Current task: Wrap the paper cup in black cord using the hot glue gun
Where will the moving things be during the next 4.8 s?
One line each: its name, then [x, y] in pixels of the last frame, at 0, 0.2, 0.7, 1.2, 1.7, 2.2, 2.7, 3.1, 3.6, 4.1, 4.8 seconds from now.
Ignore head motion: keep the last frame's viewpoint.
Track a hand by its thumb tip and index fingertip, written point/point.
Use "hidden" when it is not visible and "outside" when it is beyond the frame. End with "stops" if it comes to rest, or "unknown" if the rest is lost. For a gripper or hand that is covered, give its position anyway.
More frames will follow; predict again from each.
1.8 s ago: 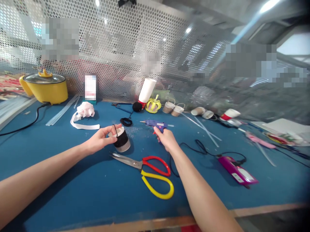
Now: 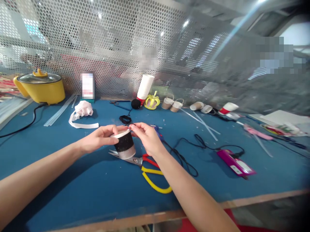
left hand: [121, 139]/[118, 139] [121, 140]/[118, 140] [122, 141]/[119, 140] [124, 147]/[129, 136] [122, 150]/[126, 145] [124, 142]/[123, 141] [122, 142]/[122, 142] stops
right hand: [131, 126]/[130, 128] [131, 126]/[131, 129] [131, 126]/[131, 131] [132, 126]/[131, 131] [133, 126]/[133, 131] [128, 131]/[127, 130] [126, 133]/[126, 132] [129, 131]/[128, 131] [127, 132]/[126, 131] [126, 132]/[126, 132] [125, 133]/[125, 134]

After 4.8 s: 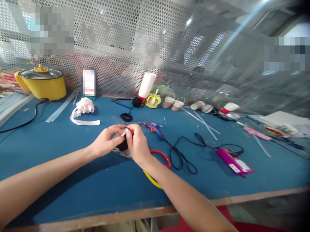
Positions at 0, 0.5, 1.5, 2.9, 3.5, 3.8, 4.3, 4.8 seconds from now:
blue hot glue gun: [154, 127] [154, 127] [154, 127] [151, 126] [152, 127] [146, 133] [143, 136] [143, 137]
paper cup wrapped in black cord: [123, 143] [127, 143] [127, 140] [127, 141] [125, 135] stops
black cord bundle: [126, 117] [125, 117] [117, 95] [115, 99] stops
left hand: [125, 137]/[123, 140] [124, 138]/[122, 140] [124, 137]/[122, 139] [124, 137]/[122, 140] [122, 133]/[118, 135] stops
right hand: [128, 130]/[127, 131] [127, 117]/[129, 121] [115, 84]/[115, 85] [155, 134]/[155, 132] [145, 136]/[143, 135] [143, 141]/[145, 145] [142, 142]/[143, 144] [141, 143]/[143, 148]

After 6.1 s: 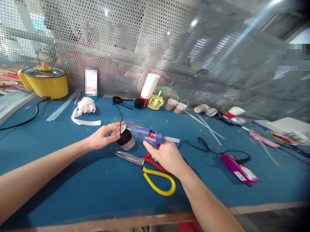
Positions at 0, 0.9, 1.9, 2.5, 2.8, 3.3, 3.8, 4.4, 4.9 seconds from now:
blue hot glue gun: [149, 135] [146, 139] [149, 135] [151, 132] [151, 133] [151, 132] [150, 135] [151, 132] [160, 125]
right hand: [145, 142]/[146, 147] [143, 146]/[144, 150] [145, 141]/[145, 146] [147, 140]/[148, 145] [147, 141]/[148, 146] [147, 141]/[148, 146] [146, 144]/[149, 151] [146, 141]/[148, 144] [154, 132]/[151, 136]

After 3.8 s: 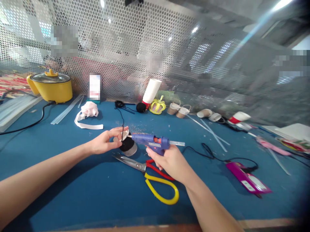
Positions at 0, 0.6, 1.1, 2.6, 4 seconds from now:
blue hot glue gun: [152, 141] [153, 138] [162, 131] [157, 135] [157, 135]
left hand: [124, 143]/[118, 145] [124, 144]/[119, 146] [124, 144]/[119, 146] [123, 142]/[121, 143] [127, 150]/[124, 147]
right hand: [148, 149]/[151, 156] [148, 147]/[150, 150] [156, 137]/[153, 141] [135, 128]/[136, 132] [136, 129]/[135, 134]

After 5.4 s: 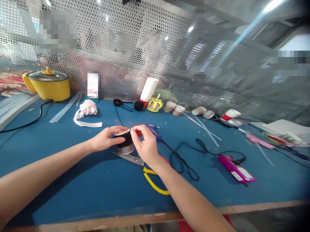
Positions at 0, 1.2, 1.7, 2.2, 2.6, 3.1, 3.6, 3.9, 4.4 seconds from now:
right hand: [133, 131]/[131, 131] [128, 138]/[122, 137] [128, 138]/[123, 136] [135, 129]/[133, 128] [128, 132]/[124, 133] [130, 123]/[124, 127] [127, 125]/[126, 128] [122, 120]/[121, 123] [143, 111]/[136, 113]

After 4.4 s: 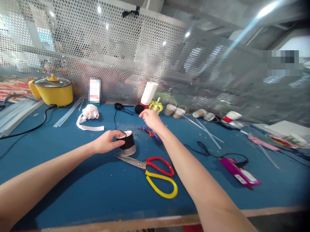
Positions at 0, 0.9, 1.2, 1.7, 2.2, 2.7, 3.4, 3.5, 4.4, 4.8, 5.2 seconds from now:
blue hot glue gun: [150, 131] [153, 122] [152, 133] [144, 141] [144, 140] [146, 138] [148, 136] [148, 136] [145, 140] [149, 136] [149, 136]
left hand: [126, 142]/[126, 143] [124, 140]/[121, 141] [123, 138]/[121, 139] [123, 139]/[120, 139] [124, 139]/[119, 139] [123, 141]/[118, 139] stops
right hand: [143, 115]/[137, 117] [152, 132]/[151, 128] [147, 140]/[145, 141] [142, 147]/[144, 152] [141, 146]/[142, 151] [142, 146]/[144, 153] [144, 144]/[147, 152] [144, 143]/[148, 152] [141, 148]/[145, 156] [144, 144]/[149, 152] [144, 144]/[148, 152]

